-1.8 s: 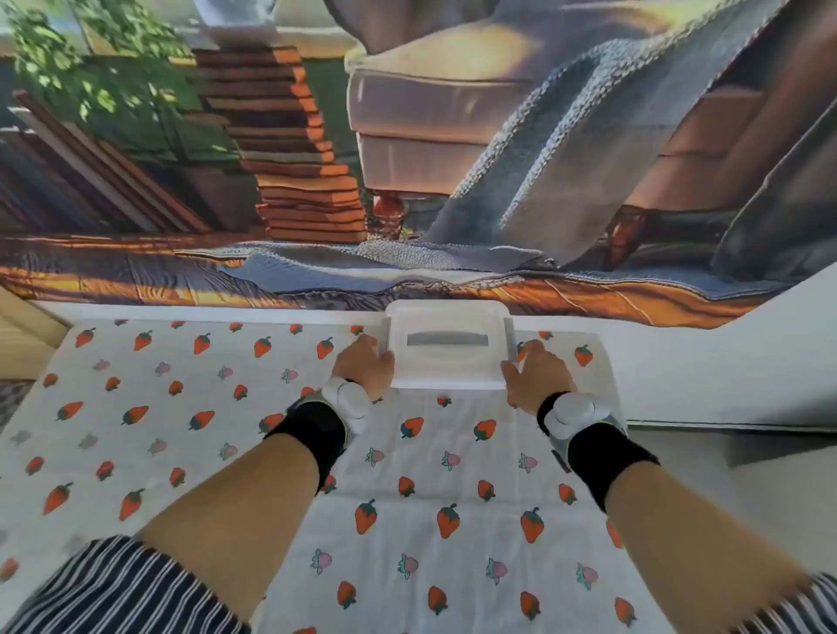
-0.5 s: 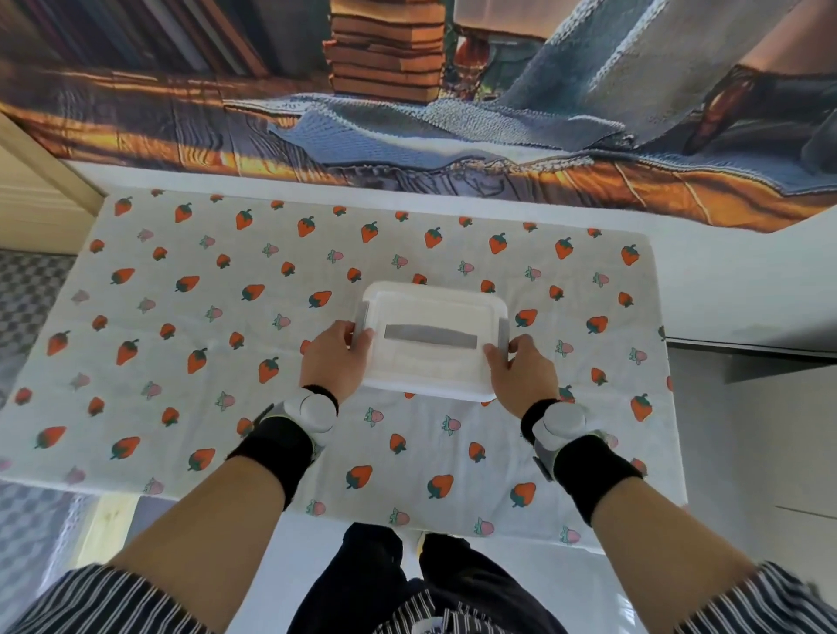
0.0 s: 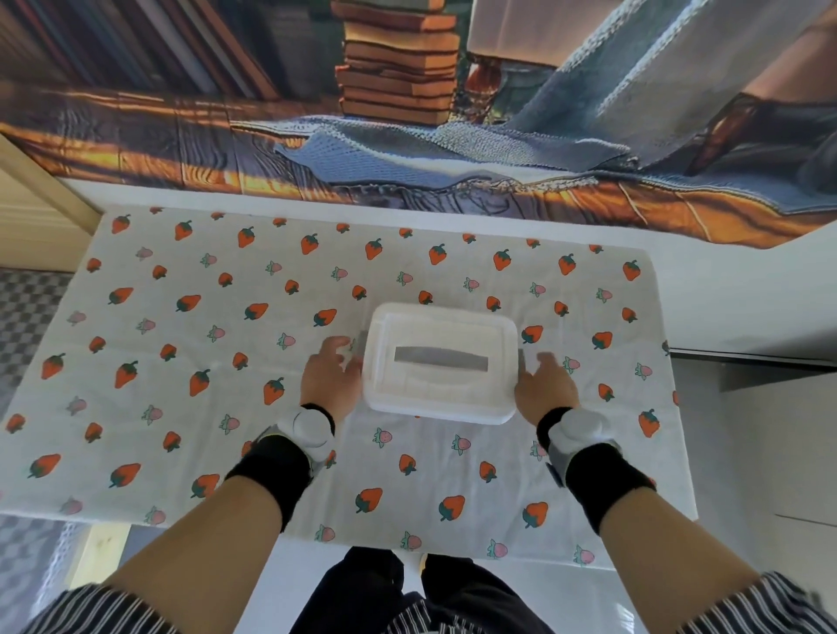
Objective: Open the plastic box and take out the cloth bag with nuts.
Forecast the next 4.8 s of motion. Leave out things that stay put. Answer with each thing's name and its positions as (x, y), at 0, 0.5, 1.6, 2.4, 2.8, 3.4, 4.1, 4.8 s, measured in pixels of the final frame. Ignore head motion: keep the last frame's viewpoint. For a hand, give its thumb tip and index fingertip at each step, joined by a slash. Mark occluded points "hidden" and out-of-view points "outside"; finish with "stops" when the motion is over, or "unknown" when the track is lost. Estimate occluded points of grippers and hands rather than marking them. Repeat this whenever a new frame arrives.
white plastic lid with gray handle: (441, 361) (431, 359) (411, 278) (304, 275) (311, 310) stops
clear plastic box: (439, 390) (431, 391) (445, 370) stops
left hand: (359, 351)/(355, 344) (362, 333)/(360, 368) (343, 255)/(335, 247) (251, 320)/(252, 324) (286, 332)/(255, 351) (372, 312)/(373, 318) (397, 341)/(407, 359) (415, 361)/(415, 363)
right hand: (525, 369)/(534, 362) (435, 368)/(458, 352) (454, 268)/(463, 264) (400, 265)/(411, 255) (435, 302)/(444, 325) (428, 360)/(452, 345) (429, 359)/(426, 343) (430, 378)/(436, 383)

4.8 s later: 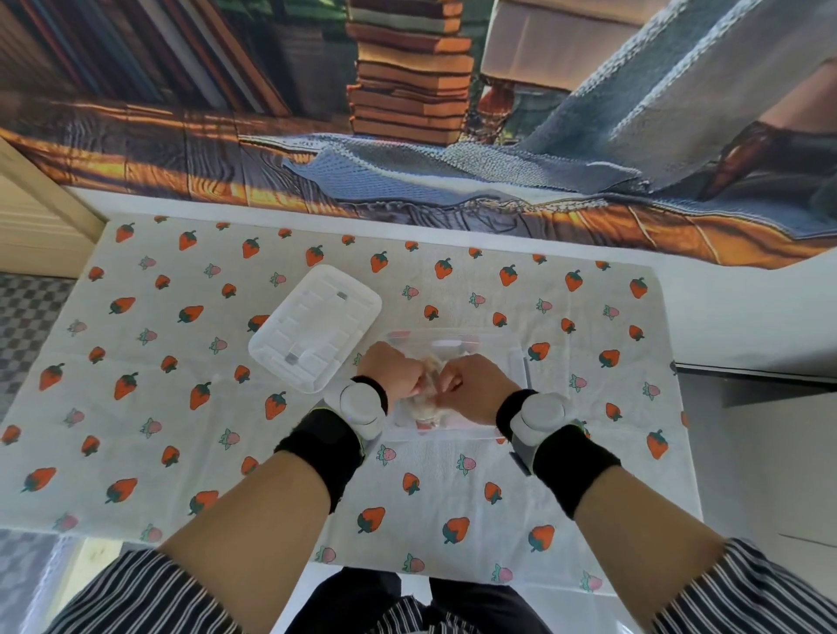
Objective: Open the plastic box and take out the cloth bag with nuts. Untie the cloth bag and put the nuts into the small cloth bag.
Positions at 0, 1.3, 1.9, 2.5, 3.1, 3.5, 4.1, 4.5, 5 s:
small white drawstring cloth bag: (467, 392) (467, 392) (467, 392) (454, 378) (464, 336) (471, 335) (443, 332) stops
left hand: (421, 380)/(422, 382) (416, 384)/(414, 382) (394, 363)/(382, 381) (430, 355)/(423, 362) (433, 316)/(431, 340) (441, 325)/(452, 324) (437, 310)/(430, 318) (430, 330)/(428, 321) (426, 324)/(421, 324)
right hand: (437, 397)/(443, 404) (458, 367)/(458, 381) (433, 354)/(441, 357) (469, 396)/(461, 363) (490, 331)/(488, 337) (494, 331)/(489, 330) (448, 322)/(446, 327) (471, 314)/(462, 323) (450, 335)/(455, 324)

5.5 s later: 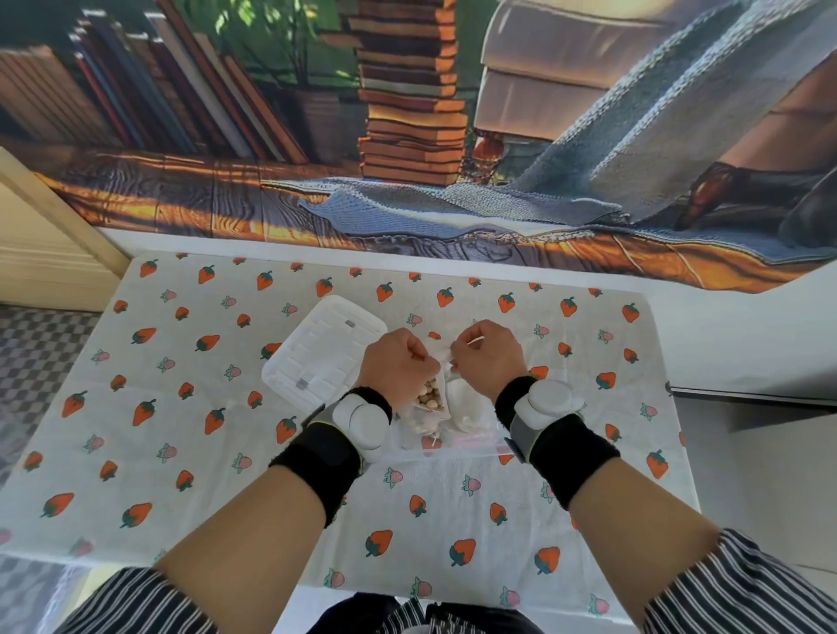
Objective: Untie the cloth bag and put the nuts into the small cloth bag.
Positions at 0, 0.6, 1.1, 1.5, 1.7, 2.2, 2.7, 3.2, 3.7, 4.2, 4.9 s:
cloth bag of nuts: (426, 405) (426, 405) (426, 405) (426, 405) (426, 405) (426, 405) (426, 405) (426, 405) (404, 411) (417, 409) (423, 407)
small white drawstring cloth bag: (443, 362) (437, 362) (418, 361) (418, 362) (403, 356) (399, 364) (402, 363) (381, 368) (380, 376) (382, 373) (389, 374)
left hand: (429, 362)/(423, 355) (418, 350)/(414, 355) (405, 360)/(406, 360) (410, 357)/(401, 358) (416, 386)/(389, 320) (416, 373)/(400, 348) (408, 370)/(402, 362) (399, 372)/(386, 366) (400, 384)/(387, 375) (402, 379)/(387, 375) (410, 379)/(392, 376)
right hand: (458, 345)/(459, 346) (448, 356)/(451, 353) (423, 352)/(433, 342) (424, 356)/(421, 355) (423, 346)/(423, 347) (411, 356)/(425, 350) (397, 365)/(396, 368) (439, 365)/(427, 368) (410, 390)/(415, 402) (419, 377)/(420, 373) (432, 364)/(425, 367)

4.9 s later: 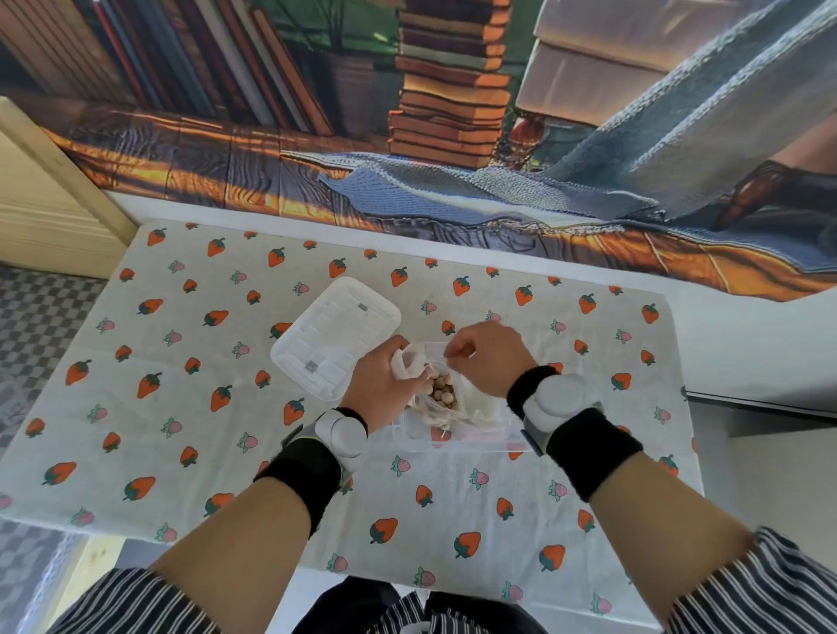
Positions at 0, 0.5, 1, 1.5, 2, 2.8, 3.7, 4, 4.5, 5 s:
cloth bag of nuts: (441, 399) (431, 402) (445, 393) (444, 396) (436, 398) (427, 397) (421, 408) stops
small white drawstring cloth bag: (408, 363) (404, 365) (416, 364) (414, 363) (408, 360) (402, 363) (392, 370) (397, 373) stops
round beige nut: hidden hidden hidden hidden hidden hidden hidden (427, 335) (404, 370) (401, 360)
left hand: (429, 370)/(412, 365) (426, 371)/(410, 367) (435, 369)/(422, 365) (435, 368)/(417, 367) (431, 364)/(415, 361) (424, 371)/(407, 367) (412, 377)/(398, 372) (417, 382)/(401, 380) (424, 379)/(420, 365) (422, 383)/(413, 373)
right hand: (453, 355)/(445, 358) (446, 386)/(449, 395) (429, 347)/(431, 339) (476, 351)/(468, 356) (447, 387)/(437, 373) (439, 380)/(440, 376) (424, 387)/(416, 389) (418, 349)/(416, 332) (398, 383)/(389, 359) (406, 369)/(400, 356)

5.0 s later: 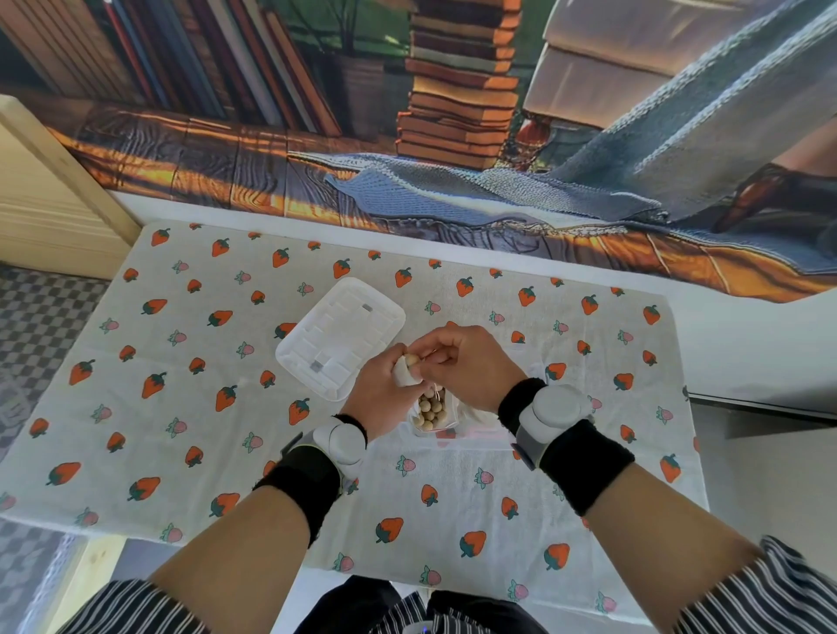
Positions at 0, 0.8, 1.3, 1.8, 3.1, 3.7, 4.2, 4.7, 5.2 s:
small white drawstring cloth bag: (407, 371) (409, 370) (408, 364) (400, 362) (407, 362) (385, 373) (387, 374) (399, 369) (400, 368)
round beige nut: hidden hidden hidden hidden hidden hidden hidden (428, 335) (402, 355)
left hand: (430, 382)/(421, 373) (437, 385)/(420, 356) (402, 371)/(395, 362) (426, 391)/(414, 341) (421, 370)/(409, 370) (405, 381)/(390, 371) (408, 385)/(393, 373) (419, 381)/(405, 377) (430, 370)/(423, 349)
right hand: (415, 368)/(410, 355) (424, 357)/(416, 353) (419, 358)/(425, 361) (407, 350)/(409, 353) (389, 383)/(401, 367) (422, 402)/(424, 406) (419, 406)/(424, 421) (429, 340)/(423, 328) (410, 357)/(396, 349)

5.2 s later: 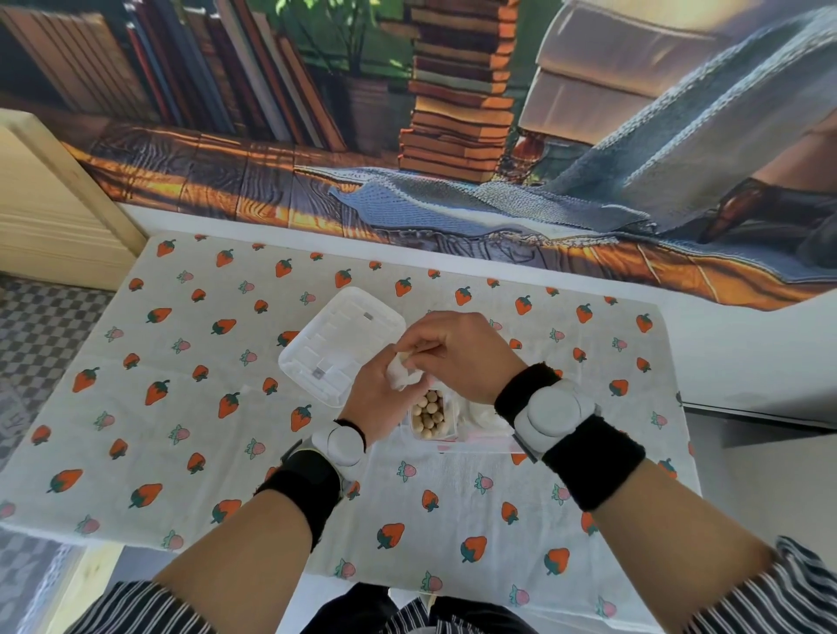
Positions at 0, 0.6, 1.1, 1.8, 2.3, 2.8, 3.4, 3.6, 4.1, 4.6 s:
round beige nut: hidden hidden hidden hidden (431, 401) (414, 354) (414, 354) (414, 354) (402, 368) (394, 379)
left hand: (432, 374)/(425, 353) (432, 367)/(424, 355) (435, 363)/(419, 361) (415, 380)/(399, 373) (412, 382)/(397, 376) (421, 381)/(412, 369) (427, 377)/(423, 365) (427, 378)/(423, 367) (424, 378)/(409, 376) (418, 390)/(404, 381)
right hand: (413, 359)/(399, 351) (413, 348)/(415, 335) (422, 338)/(428, 335) (426, 412)/(422, 416) (437, 403)/(427, 410) (403, 367)/(396, 367) (410, 371)/(402, 357) (413, 371)/(412, 353) (431, 347)/(432, 348) (427, 414)/(430, 427)

